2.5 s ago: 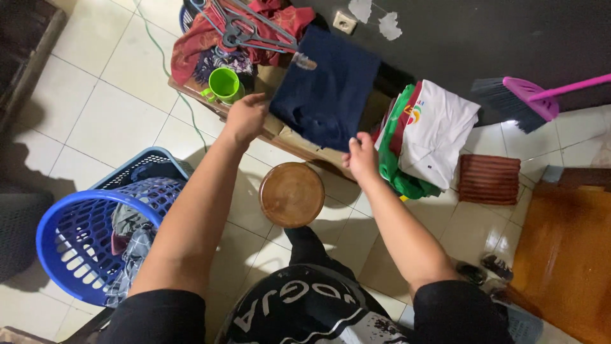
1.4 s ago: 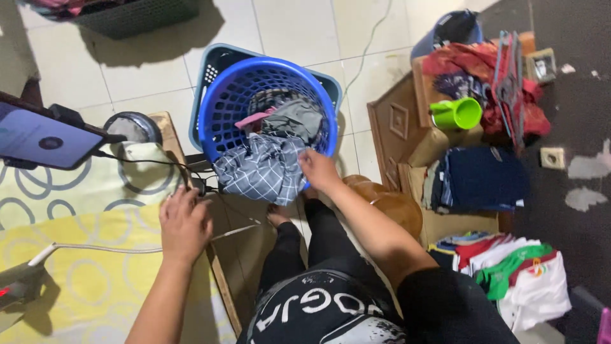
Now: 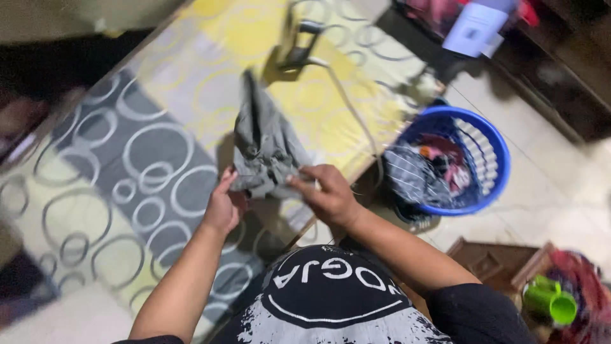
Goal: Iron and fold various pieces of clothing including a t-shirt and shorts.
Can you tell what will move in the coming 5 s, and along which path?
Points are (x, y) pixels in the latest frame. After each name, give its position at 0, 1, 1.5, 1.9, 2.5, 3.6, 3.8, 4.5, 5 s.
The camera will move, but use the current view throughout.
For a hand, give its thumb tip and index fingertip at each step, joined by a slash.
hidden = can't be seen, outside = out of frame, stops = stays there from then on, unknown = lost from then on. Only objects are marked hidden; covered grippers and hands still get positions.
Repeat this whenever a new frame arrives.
grey boxer shorts: (264, 148) (205, 199) (146, 192) (132, 204) (137, 202) (249, 158) (244, 181) (192, 231) (221, 229)
left hand: (240, 175)/(243, 160) (97, 301)/(102, 281) outside outside outside (207, 283)/(223, 274) (191, 271)/(211, 266) (130, 270)/(121, 265) (166, 257)/(152, 252)
right hand: (297, 194)/(285, 181) (218, 159)/(198, 156) (206, 176)/(207, 175) (199, 141)/(203, 118) (215, 138)/(215, 116) (235, 121)/(231, 84) (237, 161)/(204, 129) (226, 237)/(214, 223) (238, 217)/(229, 210)

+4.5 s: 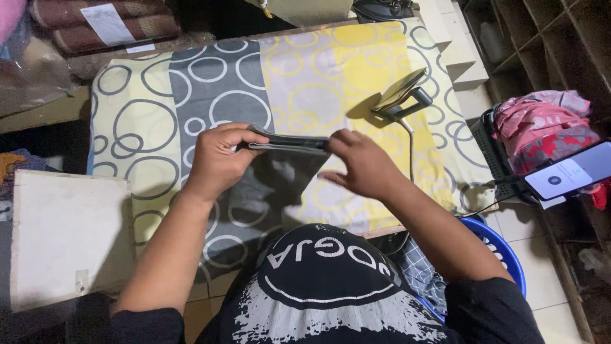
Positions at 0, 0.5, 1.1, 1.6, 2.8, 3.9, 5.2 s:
grey boxer shorts: (288, 162) (296, 177) (286, 145) (282, 147) (278, 145) (267, 150) (277, 142)
electric iron with white cord: (403, 97) (403, 97) (403, 97) (371, 108) (357, 161) (274, 135) (375, 138)
left hand: (263, 149)/(266, 140) (262, 168)/(257, 159) (258, 154)/(245, 152) (266, 166)/(255, 169) (283, 200)/(287, 180) (230, 121)/(238, 115) (251, 132)/(249, 130)
right hand: (328, 172)/(330, 156) (330, 170)/(330, 160) (390, 122)/(412, 116) (376, 101)/(383, 97) (350, 146)/(365, 151) (271, 133)/(275, 122) (292, 120)/(295, 113)

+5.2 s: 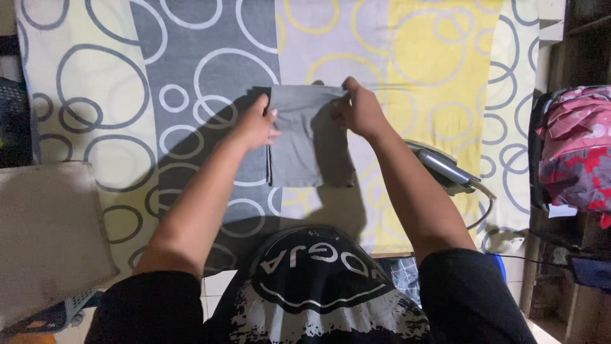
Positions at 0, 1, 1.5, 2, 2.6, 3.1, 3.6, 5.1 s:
grey boxer shorts: (309, 135) (300, 167) (300, 167) (295, 160) (305, 155) (312, 150) (326, 132) (298, 153)
electric iron with white cord: (439, 167) (396, 169) (275, 136) (332, 141) (376, 183) (396, 188) (384, 210) (293, 171)
left hand: (276, 113)/(273, 104) (279, 178)/(256, 142) (275, 186)/(254, 151) (257, 164)/(263, 147) (272, 152)/(262, 129) (289, 164)/(283, 143) (331, 183)/(358, 175) (236, 196)/(242, 189)
right hand: (335, 107)/(341, 96) (400, 168)/(420, 163) (268, 145)/(287, 131) (331, 146)/(352, 135) (375, 187)/(391, 183) (397, 193)/(414, 193) (392, 218)/(406, 215) (298, 178)/(314, 166)

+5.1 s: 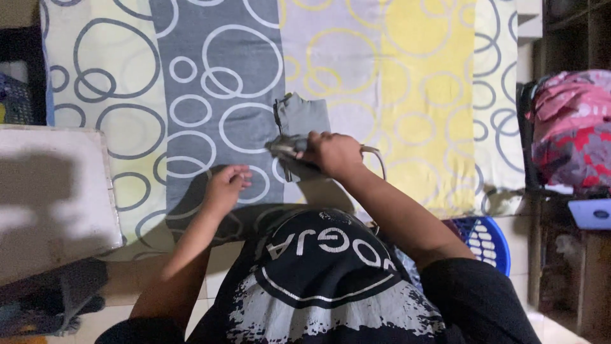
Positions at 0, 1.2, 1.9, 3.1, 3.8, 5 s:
grey boxer shorts: (304, 129) (327, 154) (383, 269) outside stops
electric iron with white cord: (298, 152) (344, 171) stops
pink garment with striped trim: (472, 247) (472, 247) (472, 247) (472, 247) (451, 251) (438, 280)
left hand: (242, 176)/(248, 170) (329, 163)/(327, 143) (369, 280)/(370, 264) (381, 232)/(390, 226) (395, 237)/(396, 231) (398, 253)/(416, 249)
right hand: (304, 154)/(320, 142) (406, 164)/(404, 168) (392, 294)/(392, 290) outside (420, 270)/(432, 274) (386, 292)/(396, 286)

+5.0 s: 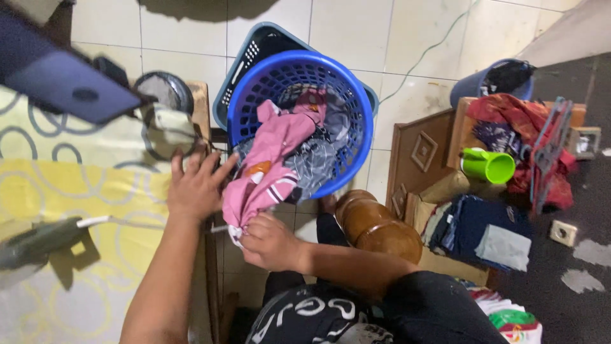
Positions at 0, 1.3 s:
pink garment with striped trim: (269, 162) outside
left hand: (232, 182)/(236, 154) outside
right hand: (247, 250)/(242, 238) (58, 325)/outside

